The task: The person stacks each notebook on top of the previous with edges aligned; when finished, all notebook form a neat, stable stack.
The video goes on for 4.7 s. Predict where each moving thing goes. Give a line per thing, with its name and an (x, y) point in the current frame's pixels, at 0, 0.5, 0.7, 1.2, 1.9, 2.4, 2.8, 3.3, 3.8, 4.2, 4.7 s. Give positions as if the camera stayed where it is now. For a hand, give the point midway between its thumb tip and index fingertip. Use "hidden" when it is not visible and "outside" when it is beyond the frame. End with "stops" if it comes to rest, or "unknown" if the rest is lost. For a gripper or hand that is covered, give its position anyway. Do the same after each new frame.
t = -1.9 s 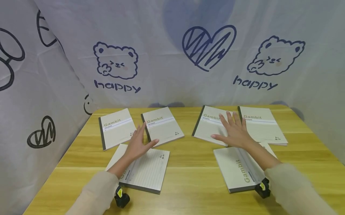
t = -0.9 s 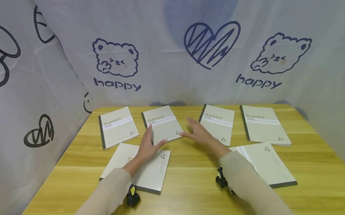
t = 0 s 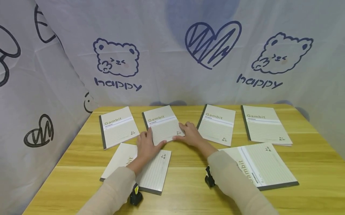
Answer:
cream Gambit notebook: (163, 124) (163, 124) (163, 124) (164, 124) (165, 124) (165, 122) (165, 122) (168, 121) (175, 123) (184, 128) (201, 127)
left hand: (158, 132) (158, 133) (157, 132) (156, 132) (154, 131) (154, 128) (154, 126) (154, 124) (160, 127) (169, 132) (185, 131)
right hand: (175, 130) (174, 130) (174, 131) (174, 131) (174, 132) (174, 130) (178, 129) (182, 126) (190, 130) (198, 134) (213, 136)

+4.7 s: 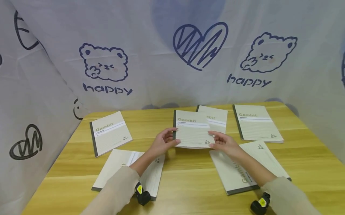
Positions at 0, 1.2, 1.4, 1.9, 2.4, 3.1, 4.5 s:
cream Gambit notebook: (193, 128) (209, 125) stops
left hand: (177, 133) (192, 129) (194, 128) (192, 128) (192, 127) (192, 129) (202, 118)
right hand: (206, 136) (220, 136) (221, 135) (218, 134) (218, 135) (217, 134) (235, 123)

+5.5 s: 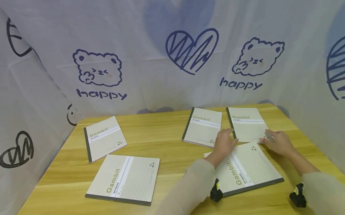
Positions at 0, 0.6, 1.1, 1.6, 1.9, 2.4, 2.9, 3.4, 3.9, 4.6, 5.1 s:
left hand: (231, 133) (239, 141) (240, 141) (240, 137) (238, 134) (237, 130) (236, 129) (234, 129) (240, 131) (237, 130) (231, 130)
right hand: (256, 133) (256, 135) (256, 135) (256, 135) (255, 135) (254, 137) (254, 137) (258, 138) (262, 139) (263, 134) (258, 136)

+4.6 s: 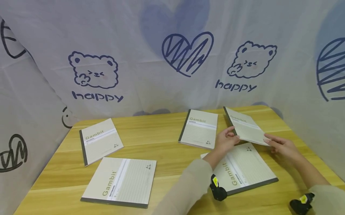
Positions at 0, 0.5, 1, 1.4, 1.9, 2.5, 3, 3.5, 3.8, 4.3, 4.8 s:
cream Gambit notebook: (246, 127) (240, 126) (232, 123) (222, 124) (212, 126) (204, 127) (202, 127) stops
left hand: (233, 131) (226, 131) (214, 130) (204, 131) (193, 133) (186, 132) (183, 133) (181, 134) stops
right hand: (258, 135) (253, 137) (244, 135) (233, 136) (221, 137) (213, 137) (209, 136) (208, 137) stops

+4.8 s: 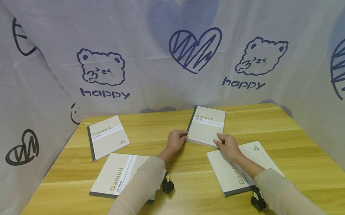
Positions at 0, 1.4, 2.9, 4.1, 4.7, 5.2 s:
left hand: (186, 133) (183, 131) (123, 136) (108, 154) stops
right hand: (213, 136) (212, 136) (160, 133) (138, 147) (135, 148) unknown

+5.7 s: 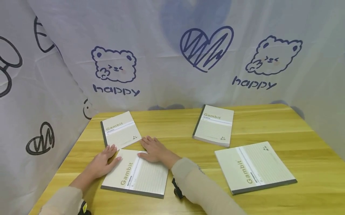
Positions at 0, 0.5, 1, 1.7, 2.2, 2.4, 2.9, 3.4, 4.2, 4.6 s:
cream Gambit notebook: (120, 131) (120, 131) (121, 130) (132, 127) (136, 127) (138, 127) (142, 127) (148, 127) (156, 127) (161, 126)
left hand: (120, 150) (120, 151) (121, 151) (126, 146) (130, 145) (132, 145) (137, 146) (142, 146) (148, 147) (152, 148)
right hand: (140, 144) (138, 144) (138, 143) (145, 143) (150, 144) (152, 144) unknown

